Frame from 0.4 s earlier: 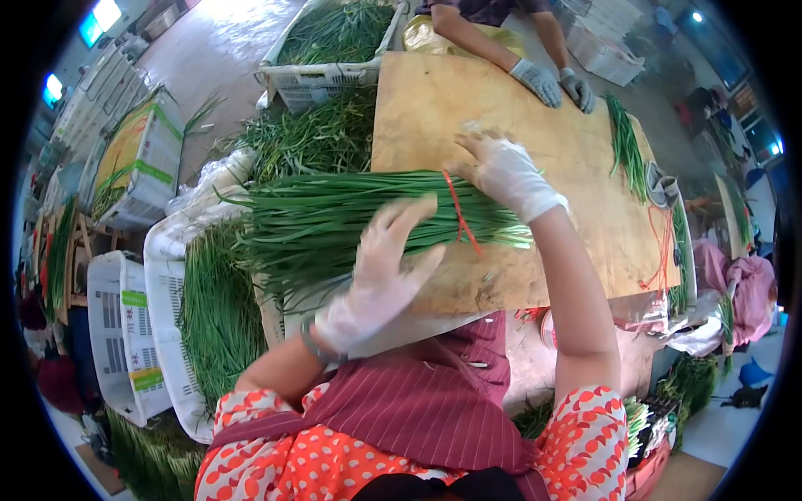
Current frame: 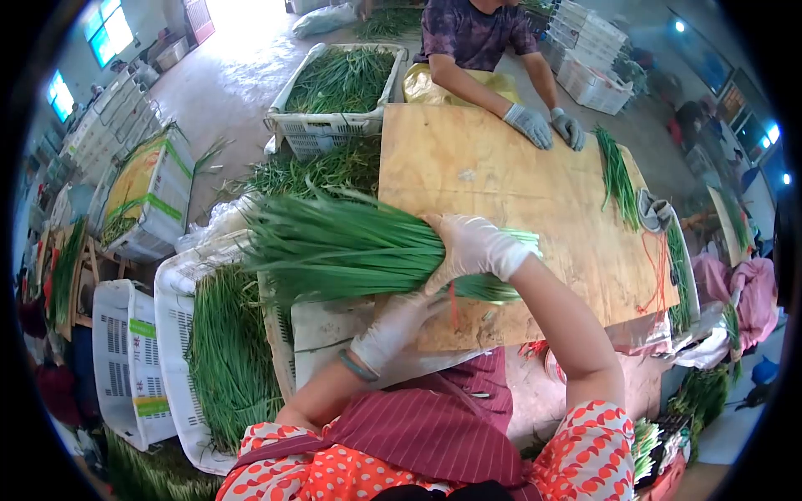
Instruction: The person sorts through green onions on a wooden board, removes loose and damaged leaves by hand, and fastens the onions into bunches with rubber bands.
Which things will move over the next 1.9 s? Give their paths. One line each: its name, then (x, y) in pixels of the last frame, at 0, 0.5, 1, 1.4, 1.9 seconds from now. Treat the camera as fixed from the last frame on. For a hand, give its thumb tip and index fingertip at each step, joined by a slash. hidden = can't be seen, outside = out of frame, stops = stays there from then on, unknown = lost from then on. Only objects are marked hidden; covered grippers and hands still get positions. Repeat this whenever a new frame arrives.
bunch of green onions tied with a red band: (391, 254) (518, 157) (528, 189) (458, 185) (426, 258)
left hand: (435, 282)/(435, 265) (505, 201)/(445, 103) (543, 198)/(521, 141) (374, 138)/(395, 119) (195, 227)/(204, 213)
right hand: (429, 288)/(424, 218) (513, 196)/(531, 113) (526, 172)/(536, 148) (467, 157)/(470, 106) (418, 253)/(425, 215)

